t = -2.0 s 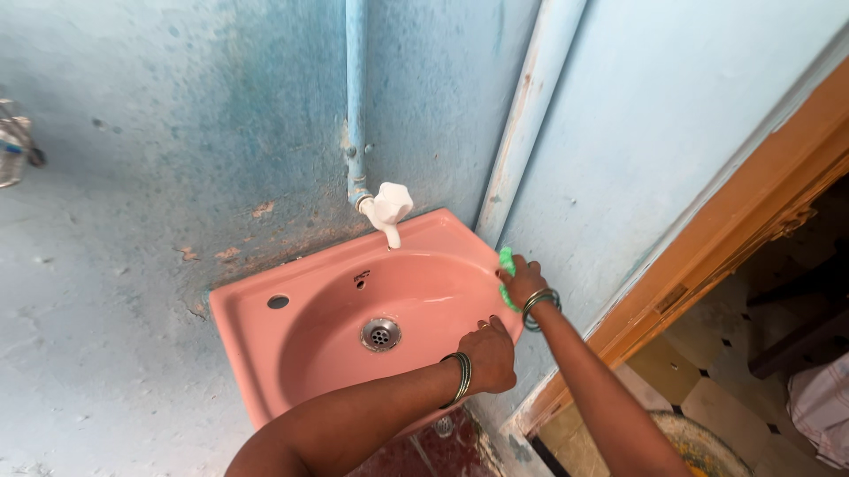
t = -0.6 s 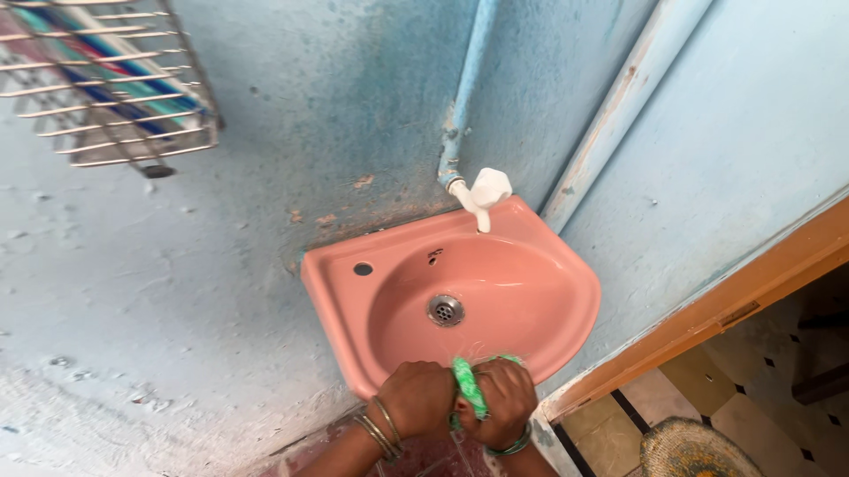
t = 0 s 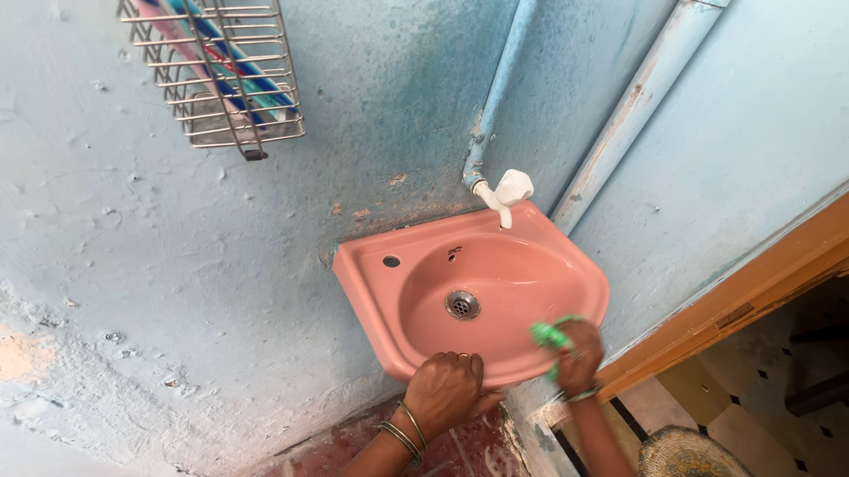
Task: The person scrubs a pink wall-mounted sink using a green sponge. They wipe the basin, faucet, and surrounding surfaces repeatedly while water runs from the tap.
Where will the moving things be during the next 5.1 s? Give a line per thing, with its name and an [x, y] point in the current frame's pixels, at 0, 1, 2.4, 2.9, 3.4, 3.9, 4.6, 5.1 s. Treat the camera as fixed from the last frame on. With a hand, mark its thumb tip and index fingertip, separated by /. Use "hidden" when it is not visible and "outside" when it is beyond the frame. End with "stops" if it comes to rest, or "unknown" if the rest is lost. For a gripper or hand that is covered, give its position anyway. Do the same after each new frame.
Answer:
green scrubbing sponge: [554, 341] [410, 369] [375, 263] [386, 266] [402, 263] [485, 245] [455, 250] [375, 265]
left hand: [499, 395]/[465, 378] [377, 303]/[365, 255] [375, 262]/[339, 250] [390, 263]/[347, 246] [374, 255]/[354, 247] [366, 284]/[339, 247] [366, 279]/[338, 252] [372, 279]/[342, 253]
right hand: [567, 343]/[557, 329] [398, 378]/[426, 360] [380, 283]/[358, 261] [379, 285]/[365, 270] [400, 273]/[391, 245] [473, 249]/[479, 228] [448, 258]/[454, 228] [377, 276]/[366, 255]

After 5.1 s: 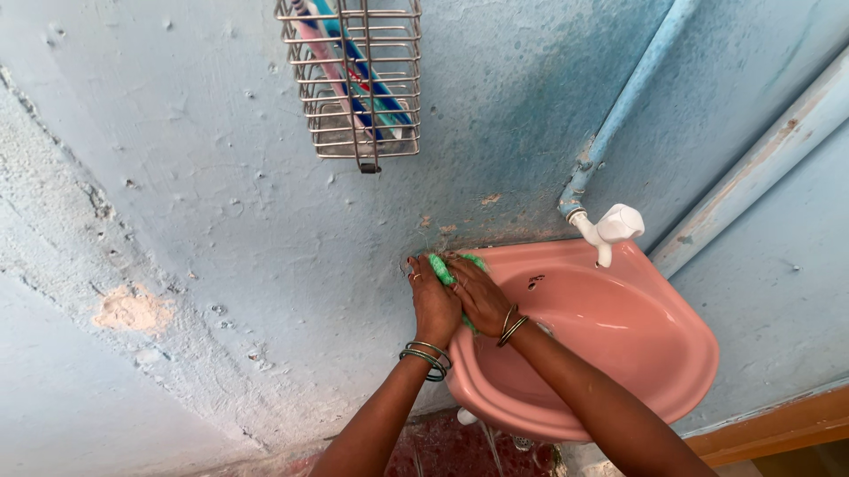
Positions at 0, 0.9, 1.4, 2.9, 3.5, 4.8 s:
green scrubbing sponge: [451, 273] [456, 265] [458, 257] [453, 278] [494, 278] [578, 272]
left hand: [447, 287]/[421, 257] [444, 280]/[411, 264] [442, 282]/[411, 262] [438, 272]/[413, 260] stops
right hand: [452, 285]/[444, 262] [461, 271]/[456, 250] [467, 271]/[459, 250] [458, 292]/[451, 273] [495, 285]/[497, 261] [541, 289]/[574, 256]

